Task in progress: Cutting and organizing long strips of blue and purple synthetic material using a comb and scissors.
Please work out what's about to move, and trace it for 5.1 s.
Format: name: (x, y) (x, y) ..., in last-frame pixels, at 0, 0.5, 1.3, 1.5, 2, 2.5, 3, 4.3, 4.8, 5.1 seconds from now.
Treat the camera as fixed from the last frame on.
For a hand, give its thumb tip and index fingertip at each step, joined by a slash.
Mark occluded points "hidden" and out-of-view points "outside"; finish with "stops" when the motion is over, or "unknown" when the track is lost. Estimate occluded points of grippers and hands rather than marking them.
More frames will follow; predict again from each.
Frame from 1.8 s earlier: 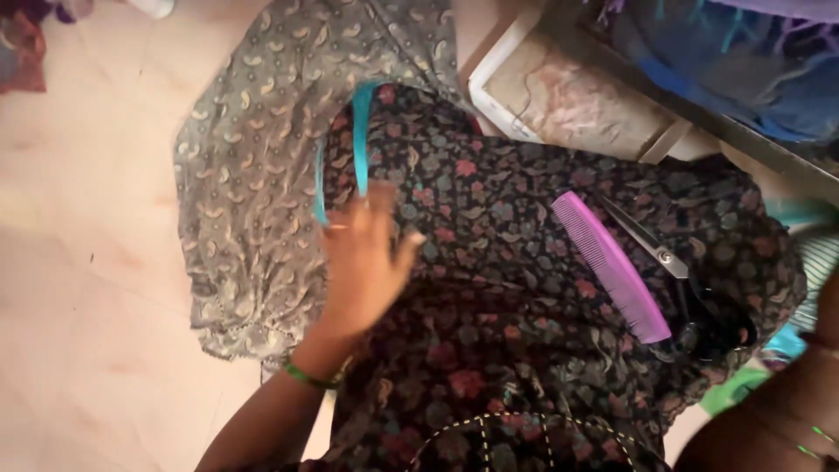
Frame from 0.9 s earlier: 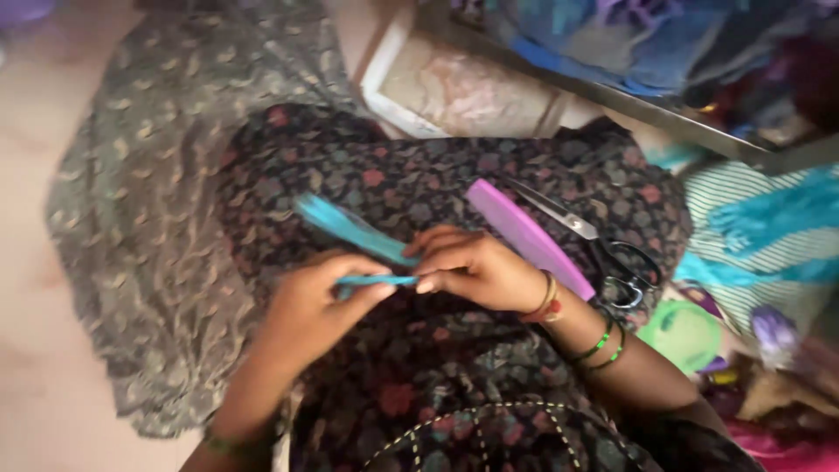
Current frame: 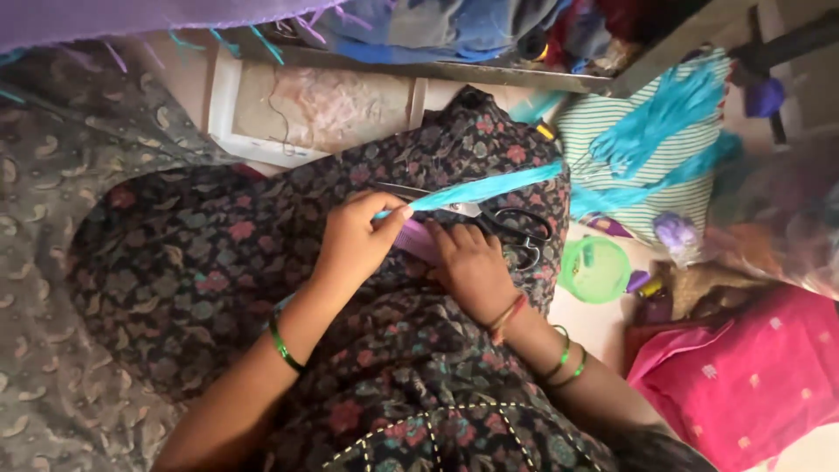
turquoise thread strand: (426, 203) (414, 213) (411, 252) (417, 250) (395, 247) (101, 220) (240, 236) (233, 308) (241, 293) (238, 291)
pink comb: (419, 241) (456, 267) (619, 197) (501, 237) (589, 195) (551, 80) (492, 178) stops
black-handled scissors: (472, 214) (472, 214) (472, 214) (472, 214) (472, 214) (472, 214) (472, 214) (472, 214) (472, 214) (446, 239)
left hand: (407, 211)/(402, 207) (401, 224)/(395, 221) (386, 263)/(378, 262) (389, 266)/(384, 265) (368, 260)/(363, 257) (74, 247)/(72, 255) (292, 269)/(288, 264) (375, 261)/(366, 237) (386, 255)/(382, 252) (352, 212)/(347, 210)
right hand: (432, 267)/(438, 230) (512, 291)/(511, 276) (620, 245)/(615, 248) (561, 270)/(559, 264) (598, 244)/(599, 240) (572, 143)/(581, 136) (422, 229)/(406, 206) (388, 241)/(387, 251) (422, 241)/(417, 244) (473, 252)/(468, 236)

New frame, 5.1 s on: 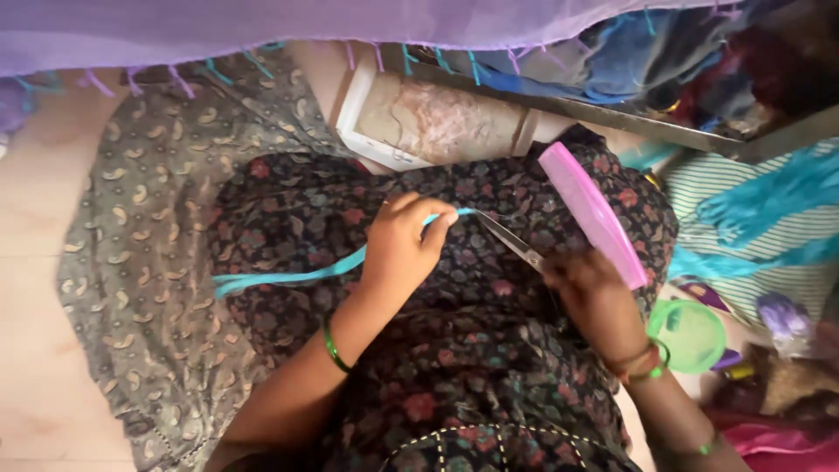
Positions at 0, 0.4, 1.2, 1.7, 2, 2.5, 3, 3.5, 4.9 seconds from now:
turquoise thread strand: (341, 267) (308, 277) (287, 281) (300, 277) (319, 261) (336, 263) (342, 266) (345, 263) (334, 275)
black-handled scissors: (535, 260) (558, 284) (483, 262) (517, 262) (504, 242) stops
left hand: (452, 217)/(447, 214) (411, 182)/(406, 181) (409, 178)/(408, 182) (413, 177)/(420, 183) (433, 190)/(435, 195) (450, 208)/(452, 213) (456, 213)/(459, 218) (473, 227)/(472, 228) (475, 247)/(481, 249)
right hand: (553, 279)/(551, 262) (587, 345)/(589, 309) (493, 330)/(506, 312) (528, 322)/(542, 294) (679, 299)/(676, 283) (646, 330)/(645, 330) (657, 323)/(657, 323) (715, 333)/(701, 315) (507, 264)/(509, 236)

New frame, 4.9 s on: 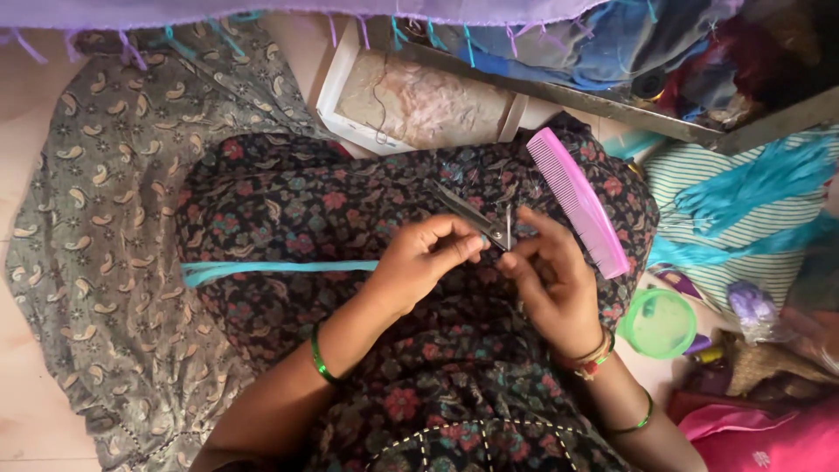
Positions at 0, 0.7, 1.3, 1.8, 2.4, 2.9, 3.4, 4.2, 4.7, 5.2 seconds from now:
turquoise thread strand: (328, 266) (342, 268) (328, 269) (327, 269) (327, 270) (328, 268) (341, 269) (350, 272) (528, 235) (463, 220)
long metal needle: (509, 226) (508, 212) (484, 254) (484, 251) (480, 258) (480, 263) hidden hidden hidden (482, 299)
left hand: (475, 243)/(481, 245) (488, 260)/(485, 249) (469, 243)/(472, 238) (470, 245)/(473, 241) (471, 250)/(473, 246) (475, 258)/(472, 256) (485, 277)/(483, 268) (485, 267)/(487, 255) (477, 271)/(479, 264) (442, 237)/(462, 240)
right hand: (508, 262)/(511, 233) (505, 255)/(504, 251) (500, 269)/(502, 252) (487, 274)/(488, 268) (484, 277)/(486, 272) (487, 281)/(486, 274) (499, 266)/(500, 258) (515, 247)/(509, 240) (673, 179)/(664, 182) (490, 223)/(487, 212)

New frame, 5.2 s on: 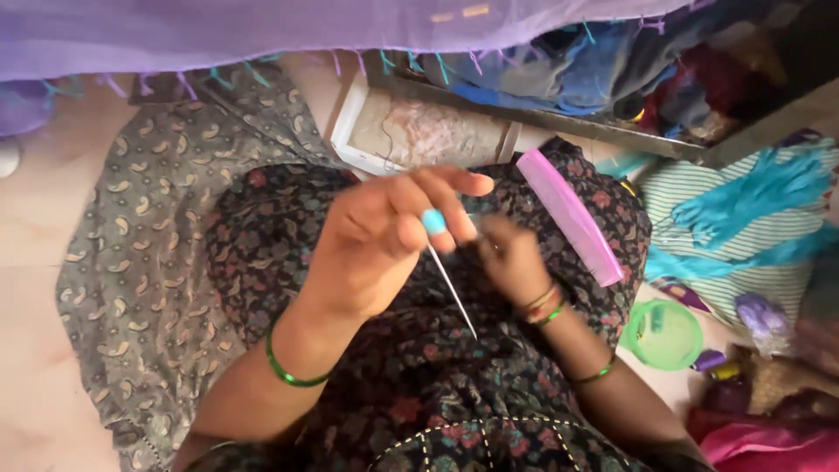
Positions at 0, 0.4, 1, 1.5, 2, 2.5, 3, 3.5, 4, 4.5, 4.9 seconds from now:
turquoise thread strand: (433, 222) (429, 195) (634, 261) outside hidden hidden hidden hidden hidden hidden hidden
long metal needle: (452, 291) (465, 220) outside hidden hidden hidden hidden hidden hidden hidden hidden
lavender thread bundle: (760, 316) (760, 316) (760, 316) (760, 316) (762, 296) (746, 236) (439, 257) (445, 243) (464, 256) (468, 262) (454, 253)
small clear plastic bag: (764, 325) (764, 325) (764, 325) (764, 325) (765, 299) (749, 239) (451, 255) (457, 241) (466, 242) (468, 249) (456, 243)
left hand: (412, 236)/(435, 241) (434, 165)/(447, 170) (496, 295)/(477, 305) (462, 266)/(459, 263) (475, 263)/(471, 259) (495, 270)/(496, 272) (450, 263)/(453, 235) (443, 255)/(427, 225) (454, 254)/(455, 247) (444, 249)/(447, 250) (426, 241)/(435, 232)
right hand: (488, 236)/(484, 225) (535, 194)/(541, 175) outside outside (742, 292)/(776, 276) (763, 253)/(766, 236) (512, 249)/(497, 229) (502, 246)/(507, 239) (480, 258)/(462, 240) (491, 248)/(490, 241) (490, 260)/(484, 247)

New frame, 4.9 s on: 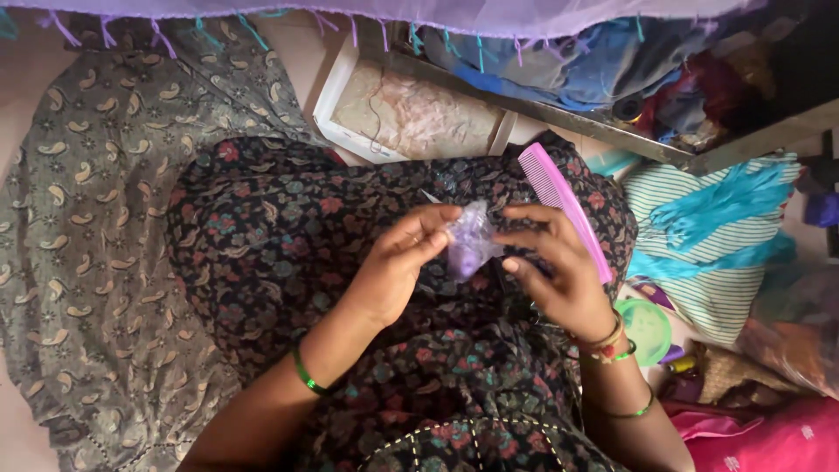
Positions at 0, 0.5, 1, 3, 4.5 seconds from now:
lavender thread bundle: (467, 252) (460, 248) (492, 250) (472, 239) (481, 248)
small clear plastic bag: (469, 241) (464, 253) (500, 251) hidden hidden
left hand: (438, 236)/(448, 228) (463, 280)/(474, 278) (451, 247)/(449, 231) (446, 199)/(453, 169) (454, 215)/(452, 213)
right hand: (505, 263)/(501, 248) (483, 264)/(482, 240) (519, 250)/(517, 235) outside (499, 243)/(502, 222)

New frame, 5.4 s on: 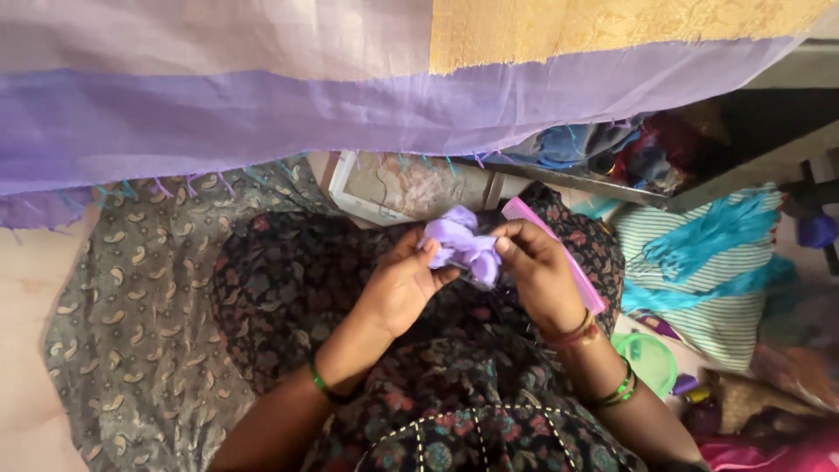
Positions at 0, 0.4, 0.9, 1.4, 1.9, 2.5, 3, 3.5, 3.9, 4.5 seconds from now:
lavender thread bundle: (461, 245) (435, 254) (456, 261) (477, 244) (435, 292) (430, 247) (365, 279) (463, 255) (389, 284) (351, 294)
left hand: (432, 244)/(443, 232) (431, 241)/(432, 231) (424, 239)/(434, 239) (436, 254)/(445, 249) (425, 278)/(457, 252) (362, 254)/(359, 234) (227, 244)/(227, 223) (302, 295)/(284, 246) (340, 311)/(332, 278) (360, 291)/(352, 252)
right hand: (498, 243)/(493, 237) (467, 267)/(469, 250) (494, 253)/(483, 239) (546, 225)/(566, 221) (453, 290)/(453, 217) (491, 266)/(493, 246) (504, 279)/(516, 274) (437, 301)/(435, 283) (483, 259)/(482, 252) (458, 273)/(451, 247)

